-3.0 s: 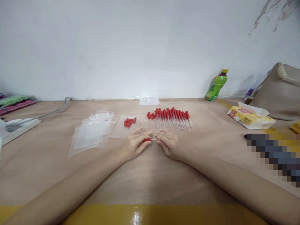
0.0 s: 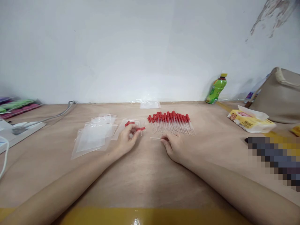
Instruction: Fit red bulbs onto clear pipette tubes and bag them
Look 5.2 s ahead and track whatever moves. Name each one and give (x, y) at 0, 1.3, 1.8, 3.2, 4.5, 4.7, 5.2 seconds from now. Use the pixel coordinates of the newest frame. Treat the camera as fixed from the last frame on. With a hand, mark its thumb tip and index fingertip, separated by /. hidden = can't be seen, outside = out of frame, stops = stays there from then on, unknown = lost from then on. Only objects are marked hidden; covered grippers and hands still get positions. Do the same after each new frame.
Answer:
red rubber bulb: (142, 129) (146, 145) (146, 142) hidden hidden hidden hidden
left hand: (139, 131)/(139, 129) (147, 146)/(149, 147) (149, 145)/(151, 141) (146, 144)/(148, 138) (142, 141)/(146, 138) (133, 125)/(134, 124) (132, 121)/(132, 122)
right hand: (163, 140)/(162, 142) (161, 143)/(159, 146) (161, 142)/(159, 142) (164, 126)/(163, 131) (156, 136)/(158, 140) (162, 146)/(160, 142) (159, 147)/(156, 149)

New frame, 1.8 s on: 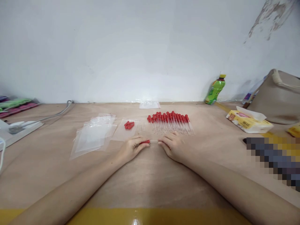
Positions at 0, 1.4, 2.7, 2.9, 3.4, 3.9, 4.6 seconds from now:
red rubber bulb: hidden hidden hidden hidden (132, 121) (147, 137) (148, 140)
left hand: (149, 145)/(150, 141) (145, 144)/(148, 137) (142, 141)/(145, 138) (132, 125)/(134, 124) (132, 120)/(132, 121) (145, 140)/(150, 136) (149, 142)/(151, 142)
right hand: (160, 142)/(159, 142) (164, 126)/(163, 131) (155, 136)/(157, 140) (161, 146)/(160, 141) (159, 147)/(156, 148) (163, 142)/(160, 141) (161, 146)/(157, 145)

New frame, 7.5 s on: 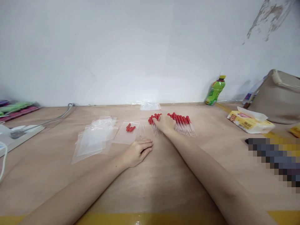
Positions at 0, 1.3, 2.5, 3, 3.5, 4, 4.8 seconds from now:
red rubber bulb: hidden (147, 139) (150, 144) (152, 149) (152, 146) (151, 151) hidden
clear pipette tube: hidden (160, 147) (160, 145) (160, 148) (160, 146) (160, 151) (182, 127)
left hand: (151, 150)/(156, 144) (142, 142)/(146, 139) (151, 146)/(153, 145) (154, 150)/(156, 150) (153, 150)/(155, 145) (155, 154)/(158, 151) (152, 150)/(156, 142)
right hand: (154, 119)/(158, 121) (164, 148)/(162, 148) (167, 147)/(160, 145) (168, 147)/(161, 148) (166, 148)/(162, 146) (164, 152)/(160, 153) (180, 127)/(180, 132)

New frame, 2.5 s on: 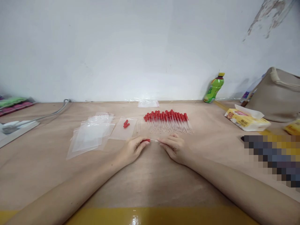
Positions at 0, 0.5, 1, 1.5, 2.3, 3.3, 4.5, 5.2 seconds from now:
red rubber bulb: (146, 141) (149, 145) (148, 143) (147, 148) hidden hidden hidden hidden
clear pipette tube: (157, 141) (156, 144) (157, 143) (156, 147) (179, 123) hidden hidden hidden
red rubber bulb: hidden hidden hidden hidden (126, 126) hidden (147, 144) (148, 139)
left hand: (148, 143)/(150, 141) (150, 147)/(152, 146) (149, 146)/(152, 141) (151, 151)/(154, 148) (148, 147)/(152, 138) (137, 133)/(139, 132) (148, 146)/(152, 142) (151, 142)/(152, 141)
right hand: (163, 144)/(157, 142) (165, 144)/(157, 145) (162, 144)/(159, 143) (160, 149)/(156, 150) (177, 124)/(177, 129) (144, 124)/(147, 126) (162, 144)/(160, 143) (162, 143)/(160, 144)

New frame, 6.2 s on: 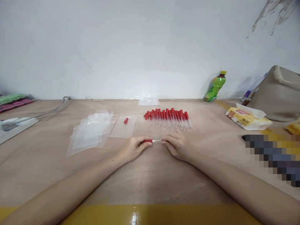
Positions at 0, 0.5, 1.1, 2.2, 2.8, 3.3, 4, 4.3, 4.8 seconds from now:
red rubber bulb: (126, 121) (126, 121) (126, 121) hidden (129, 120) (146, 137) (149, 135) (148, 137) (150, 141)
clear pipette tube: hidden hidden (138, 125) (138, 125) (154, 138) (159, 142) (158, 137) (157, 138) (159, 140)
left hand: (151, 143)/(153, 142) (151, 146)/(153, 145) (147, 139)/(151, 135) (132, 126)/(133, 123) (131, 125)/(132, 124) (146, 140)/(145, 137) (150, 137)/(152, 136) (150, 139)/(152, 138) (151, 143)/(153, 141)
right hand: (164, 142)/(162, 142) (160, 144)/(161, 148) (162, 140)/(161, 141) (139, 122)/(144, 125) (159, 139)/(156, 138) (162, 141)/(161, 142) (162, 138)/(161, 139) (161, 139)/(158, 140) (162, 141)/(161, 142)

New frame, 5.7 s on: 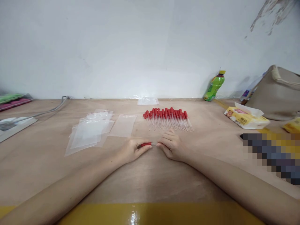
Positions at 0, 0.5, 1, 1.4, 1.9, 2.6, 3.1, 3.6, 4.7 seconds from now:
red rubber bulb: (147, 144) (148, 143) (153, 133) hidden hidden hidden hidden hidden hidden
clear pipette tube: (156, 144) (155, 143) (161, 136) hidden hidden hidden hidden hidden hidden
clear zip bag: (123, 126) (123, 126) (123, 126) (122, 126) (122, 126) (121, 141) (138, 150) (141, 145) (143, 146)
left hand: (151, 146)/(153, 145) (151, 147)/(154, 144) (145, 140)/(145, 130) (142, 136)/(136, 128) (139, 133)/(132, 125) (136, 156)/(132, 141) (140, 158)/(145, 142) (146, 155)/(150, 141) (141, 152)/(145, 136)
right hand: (159, 144)/(159, 147) (156, 143)/(158, 149) (161, 137)/(164, 141) (154, 116)/(156, 120) (155, 118)/(158, 123) (164, 145)/(159, 140) (162, 149)/(155, 146) (164, 159)/(156, 154) (162, 154)/(155, 150)

